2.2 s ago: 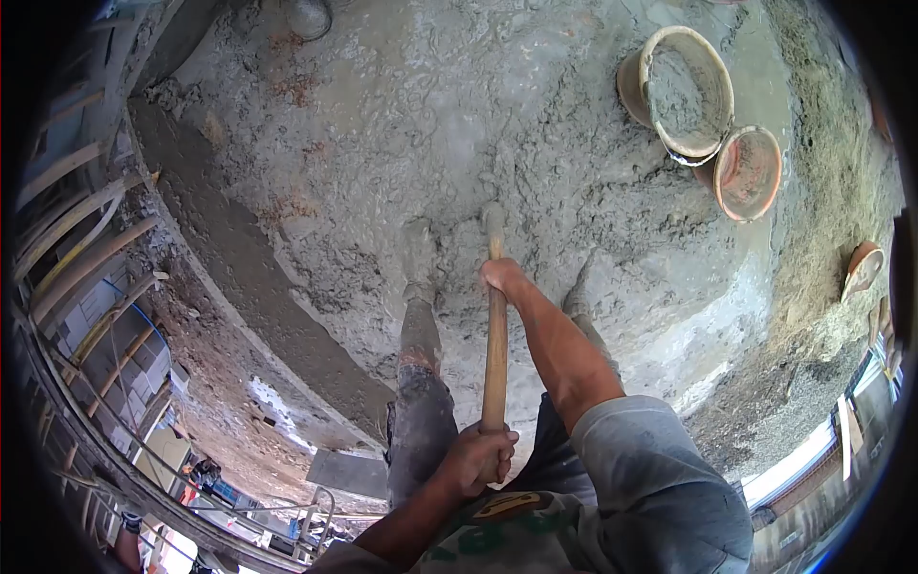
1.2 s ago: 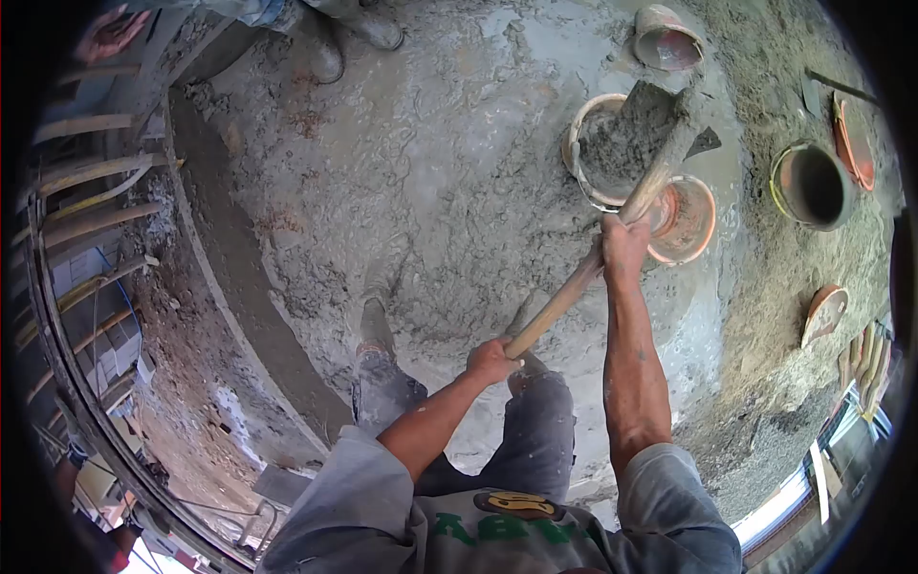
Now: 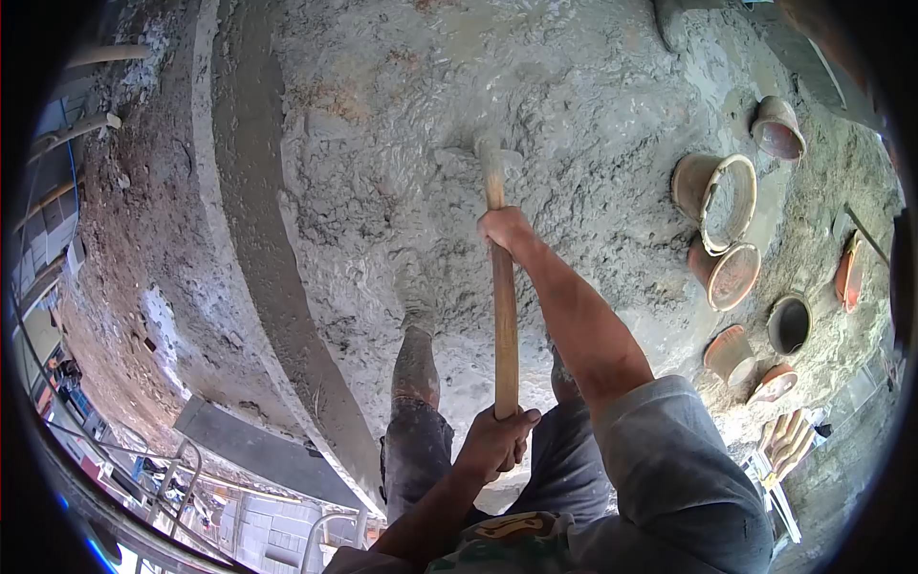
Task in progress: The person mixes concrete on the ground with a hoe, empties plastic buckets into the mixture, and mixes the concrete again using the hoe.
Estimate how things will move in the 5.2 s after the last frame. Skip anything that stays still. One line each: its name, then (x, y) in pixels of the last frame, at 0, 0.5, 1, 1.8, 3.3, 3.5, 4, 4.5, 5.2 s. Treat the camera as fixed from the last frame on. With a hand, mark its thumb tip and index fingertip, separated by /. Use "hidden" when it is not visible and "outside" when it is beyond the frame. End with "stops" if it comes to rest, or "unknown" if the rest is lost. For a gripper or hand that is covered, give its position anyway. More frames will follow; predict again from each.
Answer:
hoe with wooden handle: (502, 265) (601, 353) (766, 398) (687, 372) (677, 413) (741, 421) (737, 355) (665, 370) (510, 386)
left hand: (537, 415)/(524, 424) (650, 456)/(638, 455) (719, 506)/(707, 475) (557, 416)/(553, 397) (716, 513)/(685, 508) (735, 530)/(713, 509) (637, 372)/(633, 356) (573, 425)/(568, 402) (481, 485)/(464, 486)
right hand: (483, 225)/(487, 230) (558, 310)/(558, 310) (769, 359)/(764, 359) (694, 364)/(692, 365) (637, 354)/(636, 355) (723, 365)/(721, 368) (756, 342)/(754, 342) (682, 351)/(682, 351) (502, 350)/(498, 356)

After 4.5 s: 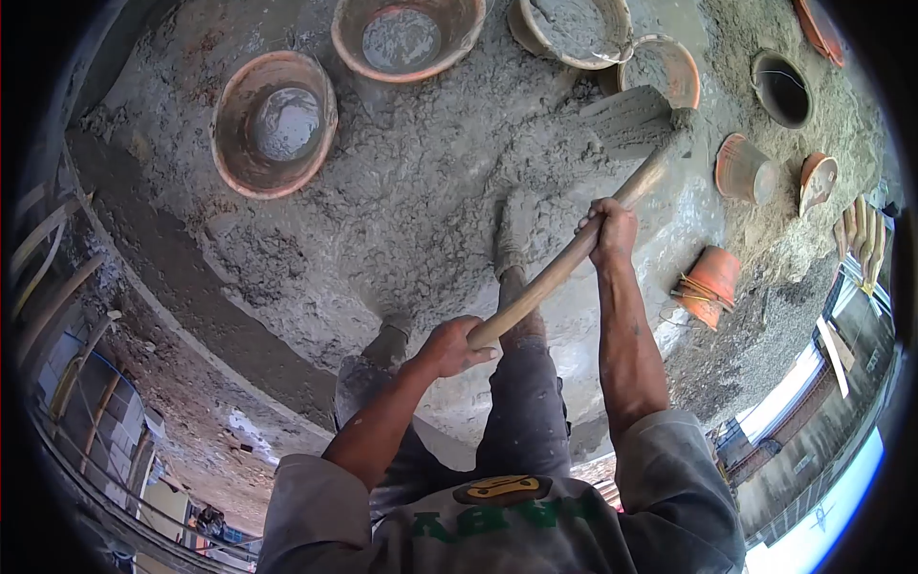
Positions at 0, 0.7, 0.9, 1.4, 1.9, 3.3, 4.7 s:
hoe with wooden handle: (585, 241) (435, 338) (434, 339) (586, 307) (672, 173) (416, 302) (269, 239)
left hand: (494, 356)/(484, 332) (422, 448)/(414, 452) (430, 448)/(424, 451) (663, 442)/(625, 433) (564, 280)/(552, 263) (416, 425)/(410, 431) (270, 404)/(263, 401)
right hand: (597, 205)/(599, 205) (435, 305)/(434, 312) (432, 311)/(432, 313) (541, 258)/(540, 261) (676, 151)/(684, 146) (415, 264)/(417, 268) (239, 299)/(267, 274)

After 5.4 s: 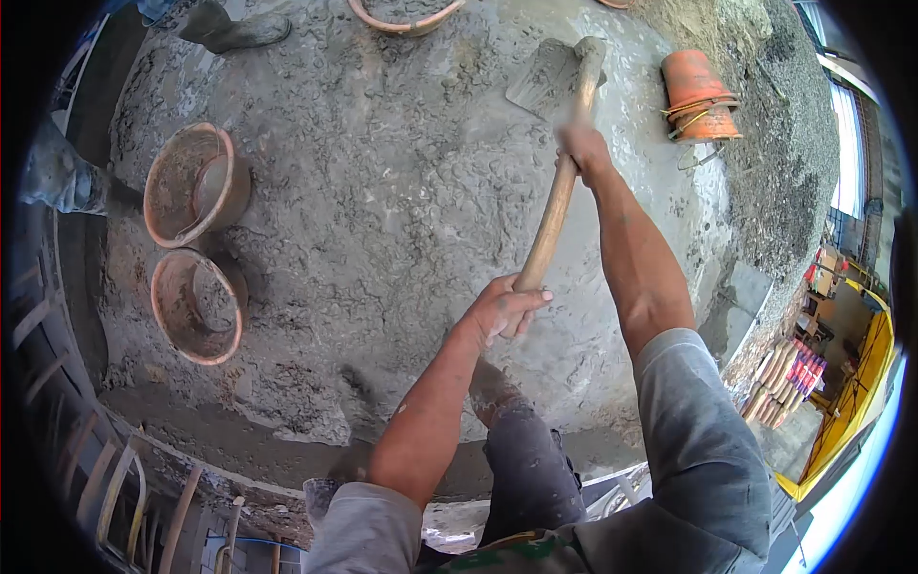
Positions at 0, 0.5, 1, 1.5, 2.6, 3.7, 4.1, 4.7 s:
hoe with wooden handle: (565, 175) (497, 280) (360, 409) (269, 419) (468, 156) (419, 175) (405, 169) (367, 385)
left hand: (553, 303)/(543, 301) (461, 440)/(451, 436) (342, 517)/(346, 512) (244, 562)/(242, 543) (403, 260)/(394, 247) (336, 301)/(329, 294) (380, 291)/(375, 285) (312, 503)/(306, 491)
right hand: (559, 137)/(564, 141) (500, 236)/(501, 238) (364, 369)/(365, 371) (288, 348)/(295, 350) (488, 104)/(488, 111) (426, 137)/(425, 145) (402, 131)/(409, 138) (358, 368)/(364, 370)

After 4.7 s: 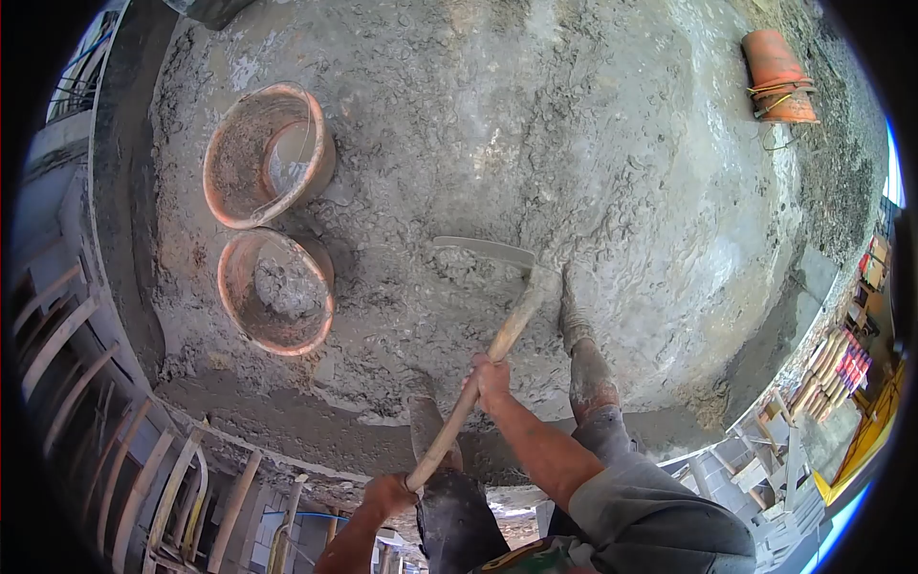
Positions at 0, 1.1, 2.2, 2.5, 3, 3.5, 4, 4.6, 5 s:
hoe with wooden handle: (485, 370) (557, 350) (494, 365) (581, 320) (721, 245) (600, 331) (594, 259) (452, 380) (469, 413)
left hand: (418, 500)/(409, 486) (475, 505)/(457, 487) (375, 471)/(364, 453) (464, 432)/(447, 413) (682, 315)/(673, 313) (487, 410)/(473, 396) (508, 402)/(493, 395) (453, 509)/(444, 513) (457, 566)/(456, 567)
right hand: (477, 352)/(482, 354) (558, 346)/(559, 351) (490, 353)/(485, 360) (595, 311)/(594, 314) (715, 231)/(710, 238) (613, 307)/(608, 310) (612, 204)/(612, 208) (447, 330)/(453, 332) (459, 343)/(461, 342)

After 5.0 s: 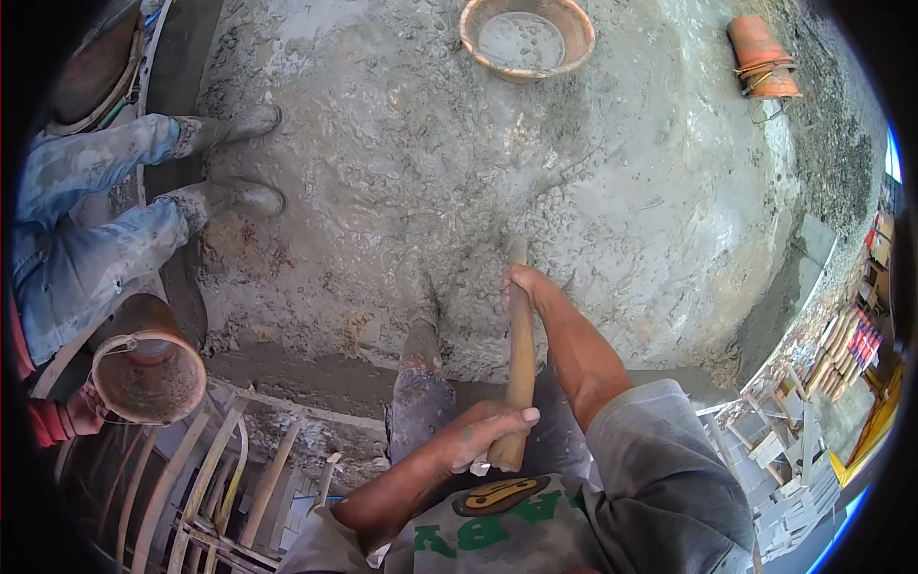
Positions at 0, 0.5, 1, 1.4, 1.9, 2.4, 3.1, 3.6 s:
hoe with wooden handle: (521, 316) (568, 162) (650, 167) (596, 230) (532, 316) (564, 308) (552, 121) (696, 277)
left hand: (530, 416)/(525, 433) (501, 362)/(491, 335) (586, 290)/(574, 284) (585, 344)/(575, 346) (530, 417)/(523, 419) (582, 411)/(571, 419) (480, 272)/(466, 260) (663, 348)/(660, 346)
right hand: (503, 277)/(504, 278) (569, 101)/(586, 95) (660, 119)/(668, 120) (592, 188)/(594, 191) (527, 293)/(525, 295) (542, 258)/(542, 259) (569, 87)/(588, 87) (698, 248)/(697, 251)

